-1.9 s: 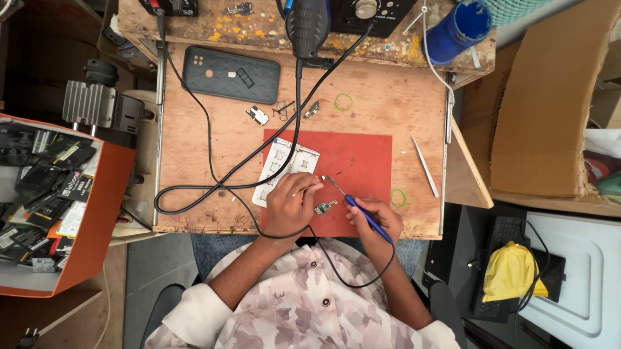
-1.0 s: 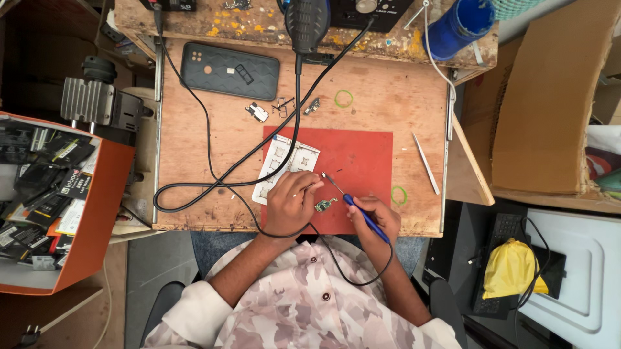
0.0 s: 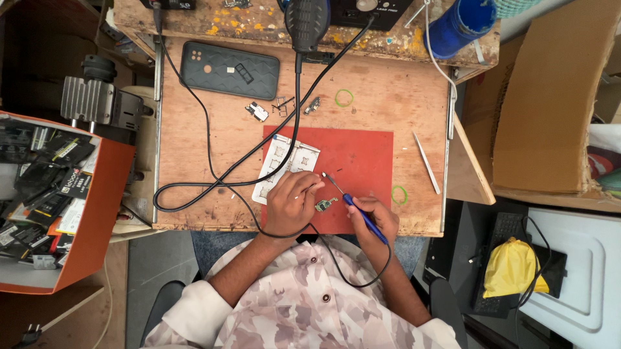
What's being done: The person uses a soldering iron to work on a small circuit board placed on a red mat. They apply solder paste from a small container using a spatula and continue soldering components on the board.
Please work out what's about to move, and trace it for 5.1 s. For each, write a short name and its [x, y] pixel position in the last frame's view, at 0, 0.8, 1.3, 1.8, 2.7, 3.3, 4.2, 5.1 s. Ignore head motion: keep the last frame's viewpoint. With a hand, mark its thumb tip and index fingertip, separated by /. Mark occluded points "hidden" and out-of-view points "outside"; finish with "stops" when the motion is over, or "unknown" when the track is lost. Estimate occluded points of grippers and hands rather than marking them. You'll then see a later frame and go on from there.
blue-handled soldering iron: [359, 210] [357, 210] [359, 212] [361, 213] [361, 212] [381, 208] [190, 16] outside
right hand: [351, 206]/[354, 204] [350, 206]/[353, 203] [352, 207]/[354, 207] [354, 208]/[357, 207] [352, 207]/[356, 204] [383, 211]/[384, 199] [196, 52]/outside outside

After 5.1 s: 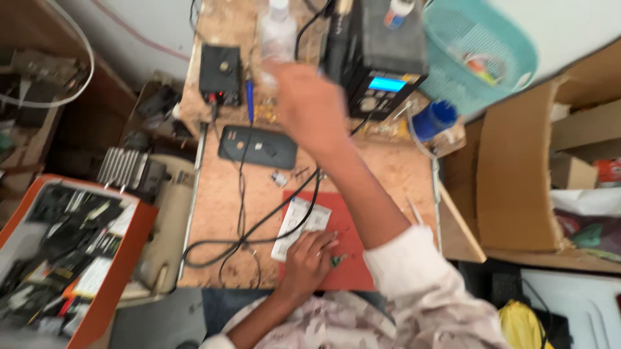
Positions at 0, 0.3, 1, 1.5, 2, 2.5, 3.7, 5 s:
thin metal spatula: [447, 138] [447, 138] [447, 138] [453, 142] [488, 137] [468, 135] [449, 132] [369, 235]
right hand: [284, 87]/[276, 61] [381, 17]/outside [490, 127]/[489, 130] [457, 142]/[470, 148] [502, 143]/[505, 140] [481, 138]/[481, 136] [459, 136]/[462, 135] [376, 241]/[377, 241]

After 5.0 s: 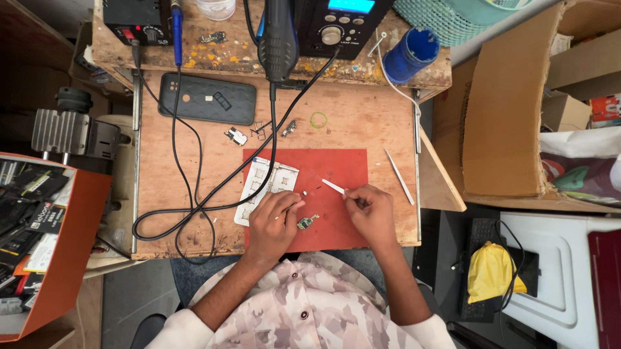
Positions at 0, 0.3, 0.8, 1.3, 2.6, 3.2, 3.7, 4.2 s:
thin metal spatula: [339, 189] [350, 179] [428, 83] [423, 74] [333, 184] [330, 188] [340, 182] hidden
right hand: [346, 195]/[347, 195] [360, 182]/[357, 180] [436, 94]/[435, 90] [434, 85]/[432, 82] [342, 194]/[340, 188] [338, 199]/[337, 195] [350, 182]/[349, 183] [435, 99]/[431, 104]

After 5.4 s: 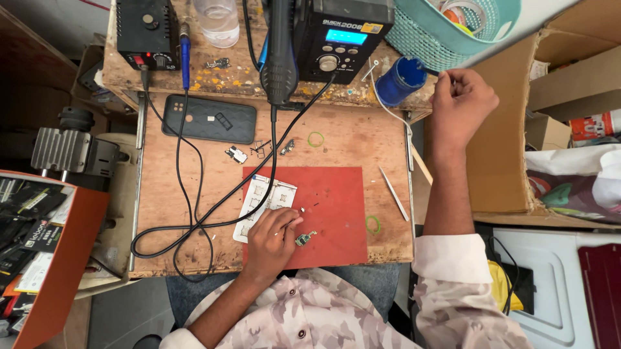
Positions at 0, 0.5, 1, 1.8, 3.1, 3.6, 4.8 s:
thin metal spatula: [437, 74] [433, 72] [426, 73] [406, 100] [329, 205] [333, 210] [427, 105]
right hand: [444, 72]/[442, 77] [440, 71]/[437, 78] [429, 76]/[431, 77] [411, 114]/[414, 113] [339, 213]/[341, 207] [343, 218]/[341, 216] [424, 116]/[423, 119]

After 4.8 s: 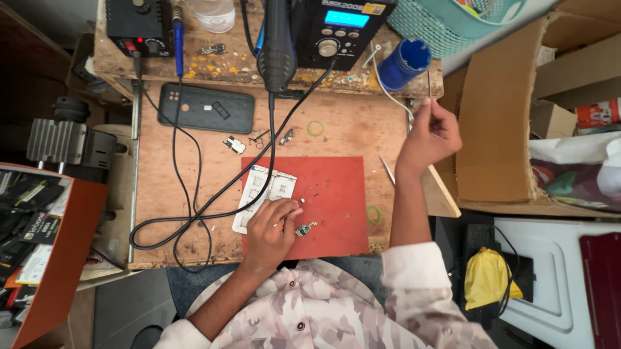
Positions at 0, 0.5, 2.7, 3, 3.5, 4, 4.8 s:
thin metal spatula: [430, 91] [429, 57] hidden outside [444, 11] [454, 76] [470, 193]
metal tweezers: [282, 219] [280, 217] [281, 217] [278, 218] [289, 229] [298, 237] [298, 237]
left hand: [295, 209]/[294, 206] [293, 208]/[292, 206] [293, 210]/[292, 205] [295, 213]/[287, 197] [277, 216]/[268, 205] [327, 137]/[325, 126] [364, 139]/[366, 102]
right hand: [427, 102]/[425, 105] [436, 70]/[437, 68] outside outside [475, 17]/[475, 9] [475, 87]/[479, 81] [447, 194]/[457, 182]

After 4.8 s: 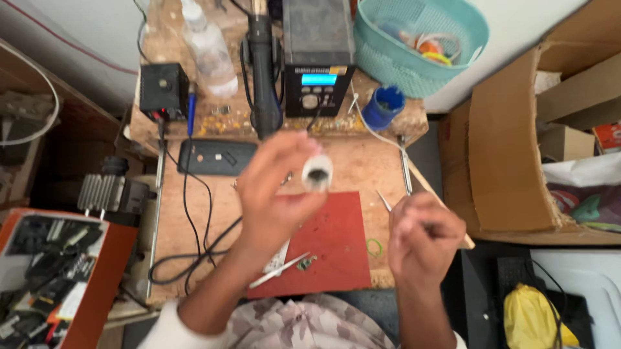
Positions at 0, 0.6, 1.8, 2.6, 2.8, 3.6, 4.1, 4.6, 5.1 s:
thin metal spatula: [425, 226] [344, 290] [320, 287] [326, 275] [326, 275] [318, 289] [322, 283] [323, 278] [328, 276]
small white solder paste jar with blue label: [317, 174] [293, 253] [293, 261] [298, 258] [299, 258] [294, 268] [298, 272] [304, 274] [306, 278]
left hand: [321, 181]/[313, 152] [308, 260]/[288, 233] [298, 260]/[285, 238] [304, 262]/[292, 235] [305, 265]/[293, 234] [296, 269]/[287, 244] [297, 271]/[292, 249] [302, 273]/[301, 249] [304, 277]/[308, 255]
right hand: [404, 227]/[413, 217] [355, 292]/[364, 284] [311, 285]/[322, 278] [318, 271]/[325, 267] [318, 271]/[325, 267] [309, 283]/[319, 281] [315, 277]/[323, 279] [317, 274]/[327, 275] [323, 276]/[332, 275]

